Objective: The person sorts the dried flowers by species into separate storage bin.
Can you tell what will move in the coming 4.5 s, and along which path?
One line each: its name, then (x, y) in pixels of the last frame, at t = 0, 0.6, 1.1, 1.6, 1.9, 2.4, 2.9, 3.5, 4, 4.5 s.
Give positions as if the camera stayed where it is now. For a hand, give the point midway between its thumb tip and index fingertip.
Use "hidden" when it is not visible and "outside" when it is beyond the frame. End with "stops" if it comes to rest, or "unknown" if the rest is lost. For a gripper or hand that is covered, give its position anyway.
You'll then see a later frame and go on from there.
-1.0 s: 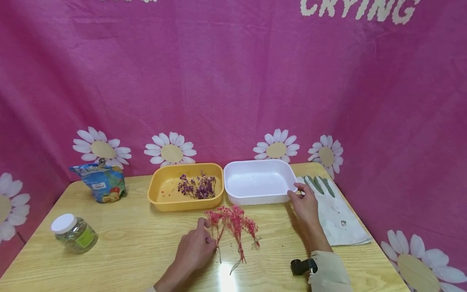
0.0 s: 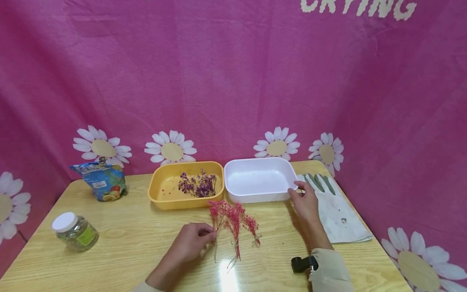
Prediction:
pink dried flower sprig: (234, 224) (230, 214) (230, 213) (231, 209) (230, 203) (233, 193) (235, 177) (239, 166) (239, 176) (239, 176)
left hand: (221, 231) (222, 225) (224, 228) (227, 224) (229, 222) (235, 210) (235, 195) (241, 182) (241, 180) (236, 182)

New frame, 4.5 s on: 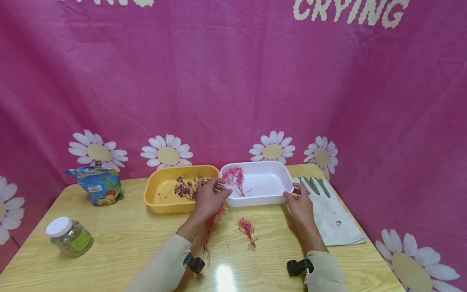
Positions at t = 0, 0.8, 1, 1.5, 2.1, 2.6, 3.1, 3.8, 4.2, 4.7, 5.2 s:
pink dried flower sprig: (215, 218) (215, 218) (215, 218) (214, 216) (214, 217) (222, 217) (224, 214) (231, 205) (233, 197) (230, 183) (236, 172)
left hand: (232, 185) (221, 206) (217, 212) (215, 222) (214, 230) (216, 231) (217, 228) (226, 218) (229, 210) (232, 196) (239, 185)

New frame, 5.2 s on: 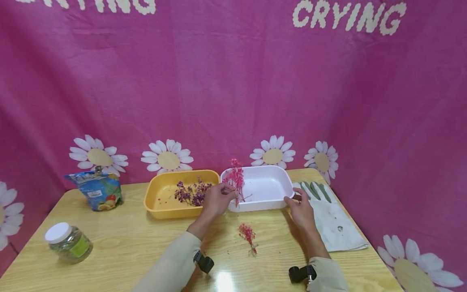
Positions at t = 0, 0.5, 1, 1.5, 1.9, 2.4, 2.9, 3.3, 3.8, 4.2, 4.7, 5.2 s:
pink dried flower sprig: (236, 177) (239, 172) (262, 189) stops
small pink dried flower sprig: (248, 235) (248, 235) (248, 235) (248, 235) (248, 235) (248, 235) (250, 236) (245, 236) (242, 233) (240, 232) (237, 224) (234, 211)
left hand: (240, 189) (243, 184) (241, 187) (244, 200) (245, 214) (250, 225) (255, 233) (250, 236) (243, 232) (238, 231) (237, 222) (234, 212)

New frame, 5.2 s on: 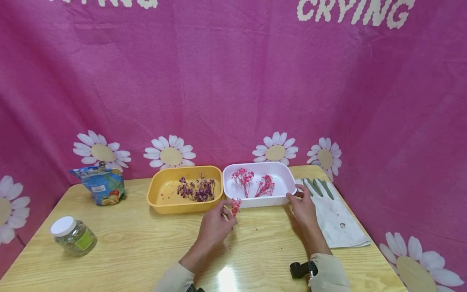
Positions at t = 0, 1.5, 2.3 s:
small pink dried flower sprig: (236, 208) (237, 179) (237, 180)
left hand: (236, 209) (238, 182) (235, 186)

